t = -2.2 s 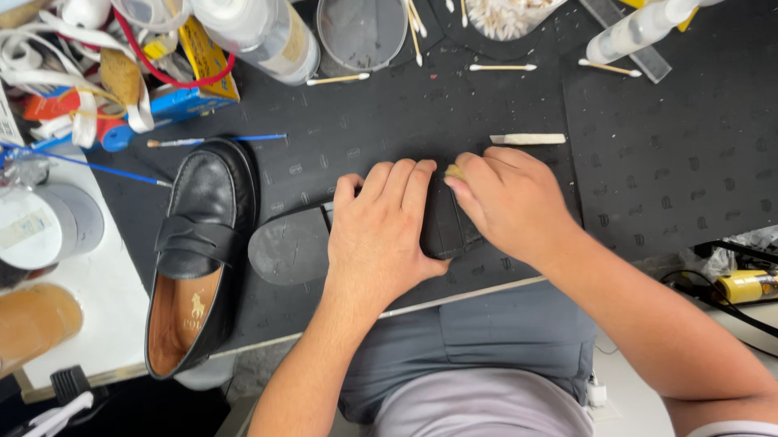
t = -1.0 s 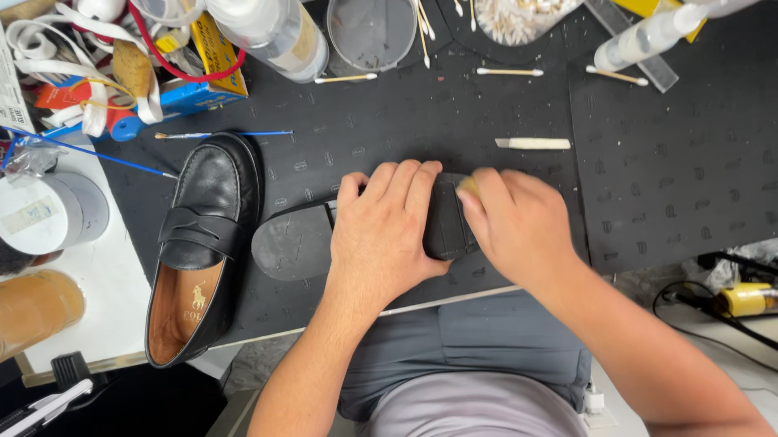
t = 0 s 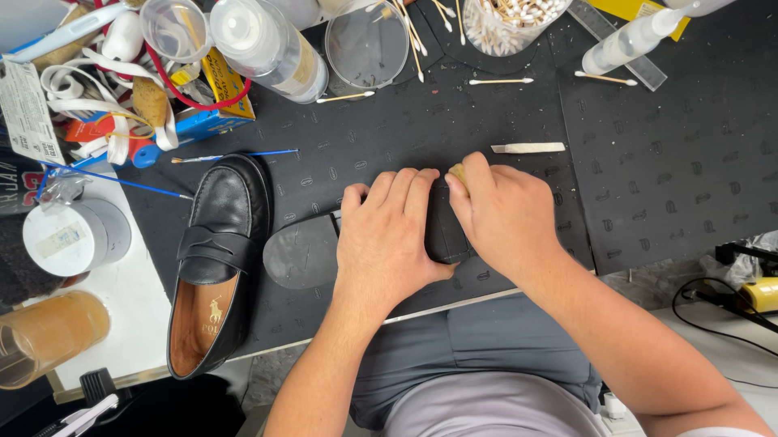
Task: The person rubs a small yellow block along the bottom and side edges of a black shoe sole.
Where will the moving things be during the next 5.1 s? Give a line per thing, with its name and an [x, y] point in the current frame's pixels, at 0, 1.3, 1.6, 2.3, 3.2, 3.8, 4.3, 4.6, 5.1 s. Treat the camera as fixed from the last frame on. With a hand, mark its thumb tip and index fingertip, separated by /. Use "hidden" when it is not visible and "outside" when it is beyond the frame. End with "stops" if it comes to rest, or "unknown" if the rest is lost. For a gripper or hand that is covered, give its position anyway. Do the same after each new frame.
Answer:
small yellow rubber block: [458, 172] [459, 186] [438, 149] [517, 157] [523, 185] [516, 201] [527, 185] [525, 184] [516, 191]
black loafer with black sole: [387, 233] [380, 223] [379, 225] [380, 220] [397, 208] stops
left hand: [448, 263]/[433, 179] [454, 221]/[407, 149] [451, 226]/[407, 148] [455, 221]/[417, 131] [521, 193]/[500, 155] [490, 188]/[477, 193] [512, 187]/[492, 169] [525, 182]/[511, 166] [501, 179]/[505, 168]
right hand: [449, 182]/[465, 181] [448, 188]/[464, 181] [430, 156]/[446, 153] [509, 150]/[511, 148] [539, 182]/[507, 172] [527, 189]/[496, 201] [540, 176]/[511, 183] [537, 179]/[507, 182] [522, 182]/[493, 187]

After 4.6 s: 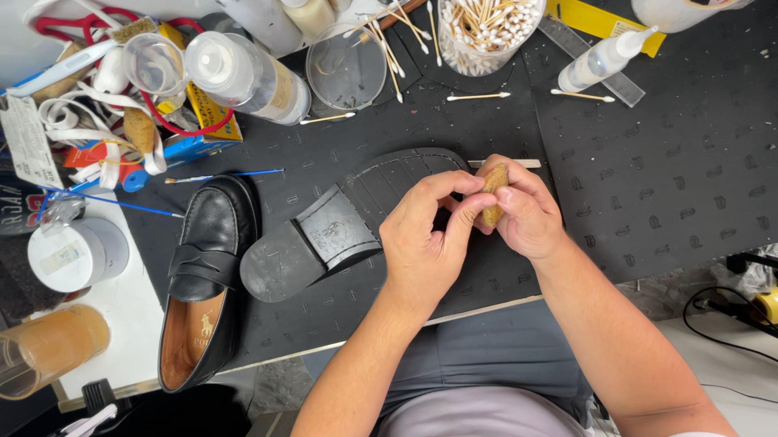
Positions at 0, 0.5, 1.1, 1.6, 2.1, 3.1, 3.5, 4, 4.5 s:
small yellow rubber block: [494, 195] [487, 202] [539, 225] [515, 178] [496, 180] [485, 174] [475, 178] [479, 178] [494, 170]
left hand: [488, 193]/[472, 179] [471, 191]/[469, 181] [520, 191]/[515, 181] [468, 151]/[463, 127] [487, 179]/[465, 168] [470, 172]/[453, 170] [438, 161]/[426, 156] [461, 156]/[453, 135] [468, 186]/[457, 163]
right hand: [509, 190]/[483, 193] [495, 193]/[471, 198] [549, 208]/[521, 211] [539, 157]/[508, 182] [505, 169]/[478, 170] [475, 194]/[468, 172] [480, 185]/[462, 173] [491, 183]/[468, 171] [498, 177]/[483, 164]

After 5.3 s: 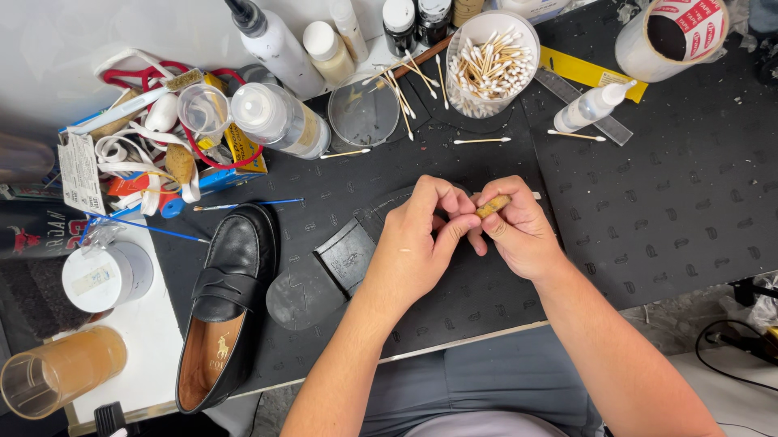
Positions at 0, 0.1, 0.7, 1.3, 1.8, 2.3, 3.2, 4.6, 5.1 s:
small yellow rubber block: [491, 206] [492, 206] [488, 202] [487, 205] [483, 213] [486, 216] [483, 207] [431, 181] [430, 177]
black loafer with black sole: [368, 252] [368, 252] [368, 252] [368, 252] [368, 252] [368, 252] [368, 252] [355, 268] [358, 266]
left hand: [473, 215]/[449, 207] [470, 211]/[451, 208] [443, 188]/[436, 172] [461, 216]/[455, 203] [465, 225]/[462, 206] [462, 216]/[456, 201] [463, 225]/[457, 208] [428, 267]/[380, 202] [428, 271]/[380, 202]
right hand: [489, 216]/[486, 203] [487, 217]/[485, 203] [493, 208]/[492, 192] [486, 214]/[489, 198] [477, 223]/[475, 207] [479, 225]/[478, 210] [479, 217]/[482, 201] [426, 186]/[436, 171] [426, 190]/[436, 175]

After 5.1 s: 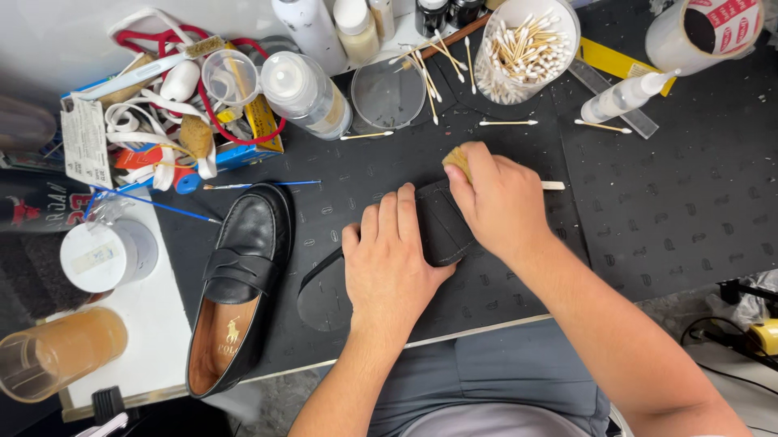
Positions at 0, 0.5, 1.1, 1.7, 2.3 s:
small yellow rubber block: [458, 161] [462, 170] [461, 178] [476, 181] [447, 184]
right hand: [453, 175]/[465, 159] [452, 178]/[466, 167] [467, 185]/[455, 175] [487, 184]/[469, 174] [460, 187]/[447, 179]

